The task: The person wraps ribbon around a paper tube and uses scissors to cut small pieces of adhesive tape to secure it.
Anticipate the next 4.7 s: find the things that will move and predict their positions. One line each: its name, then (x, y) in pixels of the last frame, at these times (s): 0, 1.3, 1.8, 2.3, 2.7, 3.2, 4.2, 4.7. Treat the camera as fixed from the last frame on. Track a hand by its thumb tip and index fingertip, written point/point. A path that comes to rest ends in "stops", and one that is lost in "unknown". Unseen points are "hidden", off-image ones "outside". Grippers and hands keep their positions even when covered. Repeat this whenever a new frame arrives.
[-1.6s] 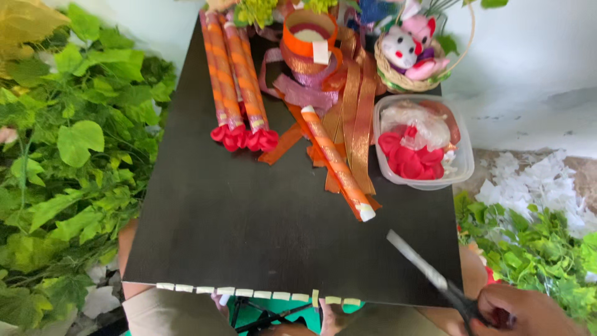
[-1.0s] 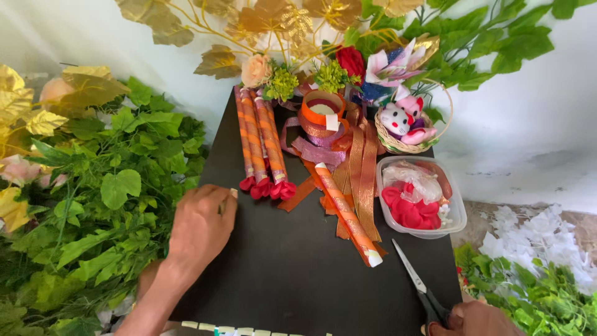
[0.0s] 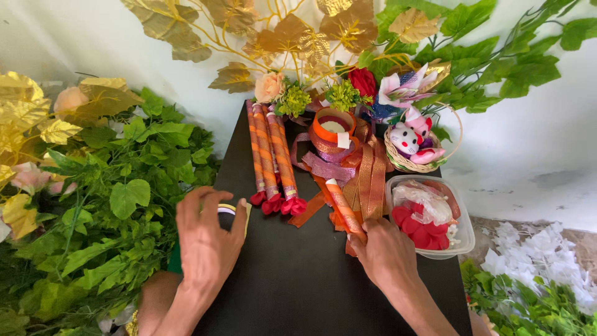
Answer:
paper tube wrapped in orange ribbon: (351, 222) hidden (286, 313) (301, 327) (312, 333) (312, 331) (315, 328) (317, 332)
pink glitter ribbon strip: (325, 168) (315, 158) (317, 166) (343, 332) (332, 323) (332, 321) (337, 318) (338, 324)
right hand: (352, 237)/(367, 238) (322, 176)/(329, 177) (324, 167)/(324, 161) (340, 325)/(334, 317) (332, 318)/(334, 322) (333, 317)/(340, 321) (337, 318)/(328, 307) (340, 328)/(330, 312)

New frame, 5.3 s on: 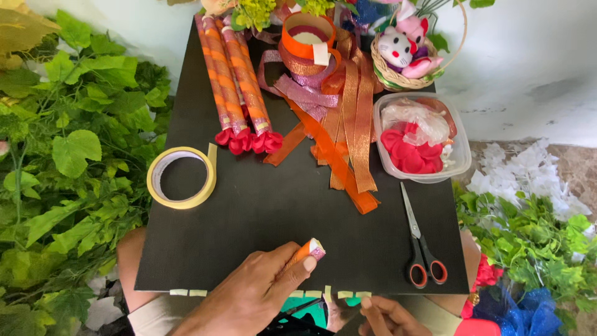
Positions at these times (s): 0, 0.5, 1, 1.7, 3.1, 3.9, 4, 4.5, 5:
paper tube wrapped in orange ribbon: (296, 259) (293, 276) (300, 294) (303, 295) (308, 293) (304, 287) (299, 299) stops
pink glitter ribbon strip: (318, 253) (318, 270) (326, 298) hidden hidden (328, 266) (327, 272) (324, 275) (321, 270)
small piece of adhesive tape: (363, 295) (361, 295) (321, 308) (317, 294) (328, 286) hidden hidden hidden hidden
left hand: (313, 260)/(289, 284) (314, 275)/(282, 294) (323, 299)/(293, 318) (324, 300)/(302, 322) (333, 293)/(308, 312) (326, 269)/(311, 301) (324, 266)/(310, 300) (316, 259)/(318, 306) (317, 252)/(316, 300)
right hand: (364, 299)/(363, 300) (366, 295)/(365, 302) (337, 294)/(338, 304) (329, 300)/(332, 298) (338, 293)/(324, 281) (331, 277)/(332, 281) (329, 277)/(332, 286) (328, 279)/(333, 288) (325, 275)/(331, 283)

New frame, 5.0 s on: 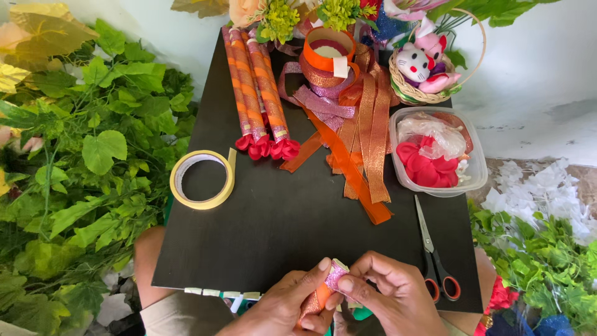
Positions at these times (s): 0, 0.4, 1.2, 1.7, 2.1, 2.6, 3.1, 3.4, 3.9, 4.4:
paper tube wrapped in orange ribbon: (314, 303) (315, 294) (309, 275) (308, 276) (307, 279) (310, 272) (310, 278) (308, 278) (309, 283) (314, 291)
pink glitter ribbon strip: (336, 276) (337, 270) (331, 252) (329, 249) (329, 251) (330, 247) (331, 245) (330, 245) (328, 251) (334, 253)
left hand: (333, 258)/(330, 305) (333, 250)/(331, 301) (319, 238)/(308, 286) (320, 237)/(313, 287) (321, 240)/(306, 288) (327, 250)/(329, 283) (324, 241)/(317, 280) (322, 238)/(321, 277) (321, 242)/(323, 286) (325, 246)/(334, 288)
right hand: (339, 281)/(345, 290) (339, 271)/(324, 264) (335, 257)/(339, 271) (336, 252)/(338, 267) (335, 255)/(325, 245) (337, 253)/(323, 246) (338, 250)/(340, 265) (339, 250)/(339, 265) (335, 254)/(336, 265) (335, 258)/(322, 257)

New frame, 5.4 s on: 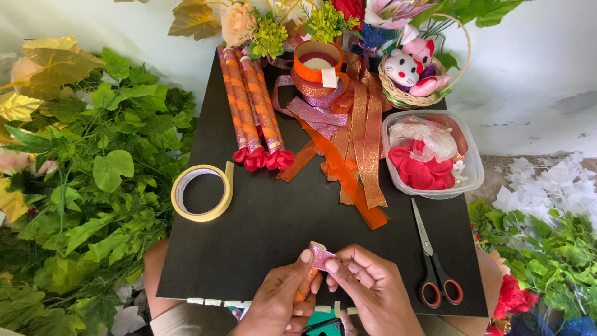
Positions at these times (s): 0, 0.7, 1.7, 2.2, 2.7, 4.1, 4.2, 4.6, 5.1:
paper tube wrapped in orange ribbon: (302, 291) (303, 292) (314, 300) (324, 298) (299, 291) (314, 277) (314, 277) (315, 278) (323, 277)
pink glitter ribbon strip: (322, 258) (321, 258) (330, 264) (330, 268) (313, 257) (322, 239) (322, 240) (323, 239) (329, 243)
small piece of adhesive tape: (353, 311) (353, 311) (353, 311) (353, 311) (356, 311) (324, 243) (324, 243) (324, 245) hidden
left hand: (310, 248)/(312, 290) (312, 248)/(313, 294) (319, 255)/(336, 303) (328, 272)/(316, 307) (308, 258)/(309, 295) (323, 242)/(324, 275) (323, 242)/(324, 275) (323, 243)/(325, 276) (327, 244)/(329, 281)
right hand: (328, 265)/(329, 280) (328, 263)/(324, 278) (331, 270)/(320, 267) (333, 276)/(329, 277) (365, 311)/(359, 325) (329, 244)/(328, 254) (330, 245)/(329, 255) (328, 246)/(329, 257) (334, 251)/(336, 260)

